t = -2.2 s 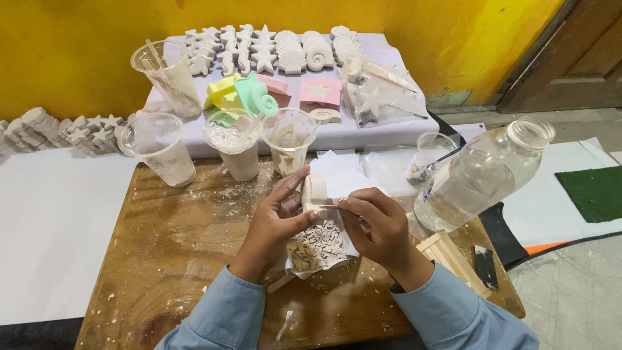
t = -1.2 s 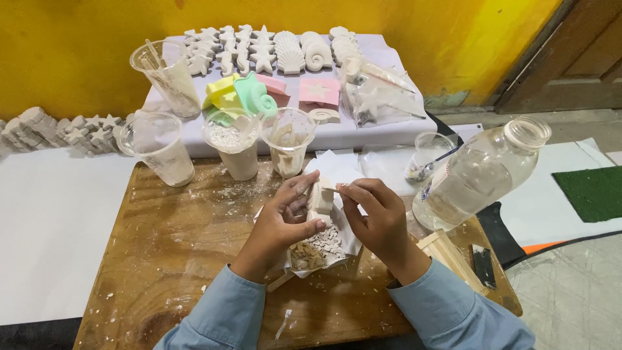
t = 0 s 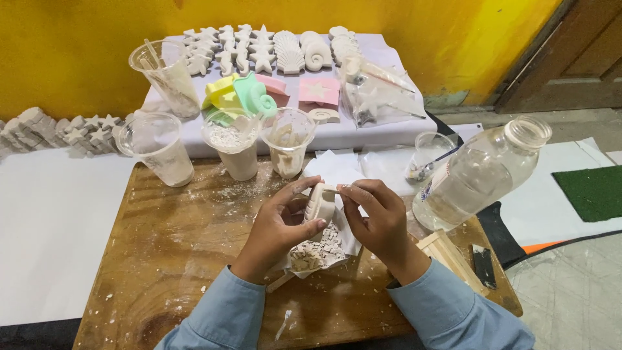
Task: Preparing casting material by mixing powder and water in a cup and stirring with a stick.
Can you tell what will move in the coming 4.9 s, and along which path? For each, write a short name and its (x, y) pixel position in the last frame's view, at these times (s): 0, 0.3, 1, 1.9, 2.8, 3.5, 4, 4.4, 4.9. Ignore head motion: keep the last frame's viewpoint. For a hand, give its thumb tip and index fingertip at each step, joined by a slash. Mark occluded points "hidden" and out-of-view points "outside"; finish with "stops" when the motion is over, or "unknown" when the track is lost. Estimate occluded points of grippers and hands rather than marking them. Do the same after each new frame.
white plaster turtle cast: (320, 206) (320, 207) (319, 202) (304, 198) (309, 197) (303, 192) (305, 196) (298, 193) (301, 194)
wooden craft stick: (331, 189) (332, 187) (335, 182) (323, 194) (326, 186) (308, 214) (318, 191) (345, 169) (348, 230)
left hand: (327, 230)/(320, 183) (325, 228)/(319, 181) (321, 225)/(318, 182) (303, 192)/(314, 180) (307, 198)/(308, 176) (290, 188)/(303, 172) (292, 190)/(305, 174) (282, 185)/(298, 170) (304, 194)/(306, 179)
right hand: (341, 190)/(337, 187) (342, 189)/(338, 187) (344, 185)/(340, 178) (332, 197)/(327, 193) (337, 192)/(333, 187) (308, 220)/(306, 218) (330, 196)/(325, 194) (352, 177)/(350, 170) (364, 241)/(357, 232)

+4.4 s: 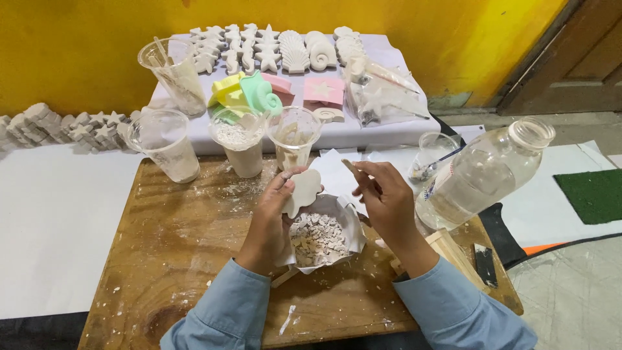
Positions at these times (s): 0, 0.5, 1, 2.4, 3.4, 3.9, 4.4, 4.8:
white plaster turtle cast: (303, 191) (306, 192) (304, 192) (304, 193) (337, 245) (376, 188) (332, 104) (320, 102)
wooden craft stick: (350, 167) (353, 226) (379, 233) (381, 242) (389, 249) (394, 253) stops
left hand: (289, 183)/(304, 168) (309, 192)/(311, 177) (306, 192)/(308, 178) (303, 184)/(306, 167) (351, 283)/(347, 220) (244, 197)/(225, 171) (189, 178)/(193, 170) (202, 177)/(207, 168)
right hand: (358, 175)/(355, 168) (368, 239)/(362, 230) (399, 249)/(391, 242) (388, 235)/(385, 218) (353, 213)/(324, 217) (392, 199)/(388, 167) (333, 104)/(343, 89) (322, 101)/(323, 90)

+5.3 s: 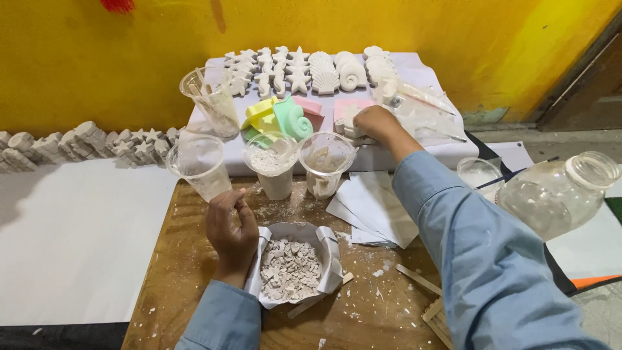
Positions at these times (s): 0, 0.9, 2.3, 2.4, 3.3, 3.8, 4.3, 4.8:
clear plastic cup with plaster residue: (326, 164) (326, 164) (353, 257) (352, 258) (343, 258) (356, 281) (352, 278) (345, 266)
clear plastic spoon: hidden hidden (381, 260) (379, 259) (382, 265) (376, 263) (373, 255) (368, 250)
left hand: (239, 201)/(245, 192) (273, 238)/(254, 213) (347, 261)/(328, 226) (345, 254)/(326, 226) (336, 245)/(341, 245) (354, 290)/(359, 241) (346, 270)/(345, 244) (312, 223)/(335, 213)
right hand: (355, 124)/(357, 122) (396, 176)/(393, 162) (359, 307)/(386, 218) (358, 301)/(391, 220) (391, 287)/(380, 266) (395, 262)/(386, 266) (397, 260)/(384, 263) (386, 258)/(382, 264)

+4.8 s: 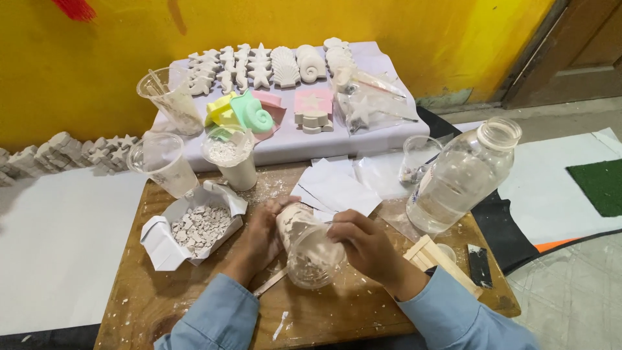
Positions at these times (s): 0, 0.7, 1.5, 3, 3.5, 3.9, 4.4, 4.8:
clear plastic cup with plaster residue: (309, 248) (303, 257) (308, 243) (306, 227) (307, 235) (308, 239) (311, 246) (312, 246)
clear plastic spoon: (317, 227) (305, 237) (313, 223) (323, 220) (324, 229) (325, 233) (327, 243) (330, 242)
large clear water bottle: (461, 178) (461, 178) (461, 178) (434, 190) (410, 196) (403, 194) (400, 195) (404, 199)
left hand: (271, 209)/(296, 199) (286, 210)/(295, 220) (277, 204)/(292, 210) (311, 265)/(297, 207) (308, 273)/(298, 212) (305, 277)/(297, 216) (308, 286)/(302, 218) (306, 284)/(304, 217)
right hand: (333, 233)/(329, 238) (324, 239)/(320, 242) (329, 233)/(322, 222) (418, 217)/(473, 171) (408, 219)/(416, 176) (399, 212)/(398, 176) (396, 213)/(401, 176) (400, 217)/(400, 183)

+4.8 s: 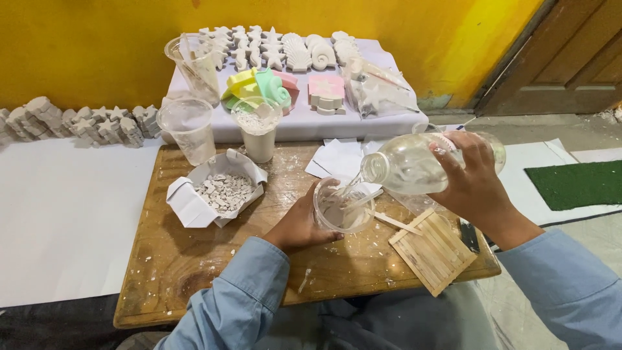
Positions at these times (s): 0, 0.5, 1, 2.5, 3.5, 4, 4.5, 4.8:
clear plastic cup with plaster residue: (342, 205) (345, 213) (342, 217) (324, 195) (330, 201) (331, 200) (323, 194) (313, 184)
clear plastic spoon: (362, 200) (364, 205) (363, 210) (335, 197) hidden hidden hidden hidden
large clear water bottle: (431, 162) (426, 163) (469, 149) stops
left hand: (341, 236)/(337, 179) (343, 240)/(337, 184) (345, 237)/(337, 183) (337, 212)/(302, 174) (341, 221)/(323, 183) (342, 220)/(322, 181) (338, 217)/(311, 171) (331, 212)/(302, 162)
right hand: (418, 183)/(430, 148) (417, 183)/(432, 145) (441, 177)/(508, 131) (342, 206)/(342, 193) (344, 206)/(336, 212) (349, 211)/(336, 212) (331, 202)/(331, 202) (325, 185)/(327, 185)

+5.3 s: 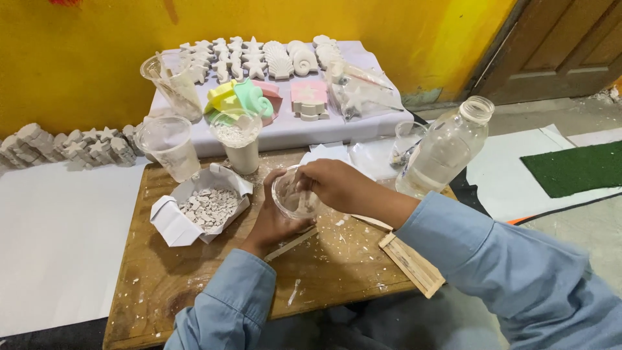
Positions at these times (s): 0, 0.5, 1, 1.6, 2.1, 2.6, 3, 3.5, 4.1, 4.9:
clear plastic spoon: (300, 196) (316, 187) (310, 192) (306, 187) (302, 186) (303, 199) (302, 196) (291, 192) hidden hidden
left hand: (316, 225)/(285, 169) (315, 225)/(287, 169) (314, 225)/(287, 170) (314, 225)/(287, 170) (324, 224)/(288, 176) (323, 225)/(285, 182) (320, 223)/(280, 193) (320, 224)/(284, 195) (330, 222)/(289, 191) (331, 221)/(291, 189)
right hand: (307, 183)/(304, 186) (314, 149)/(313, 159) (312, 165)/(311, 172) (311, 151)/(305, 158) (306, 145)/(303, 158) (301, 175)/(302, 183) (303, 171)/(304, 181) (303, 182)/(303, 181) (301, 196)/(303, 194) (307, 198)/(305, 195)

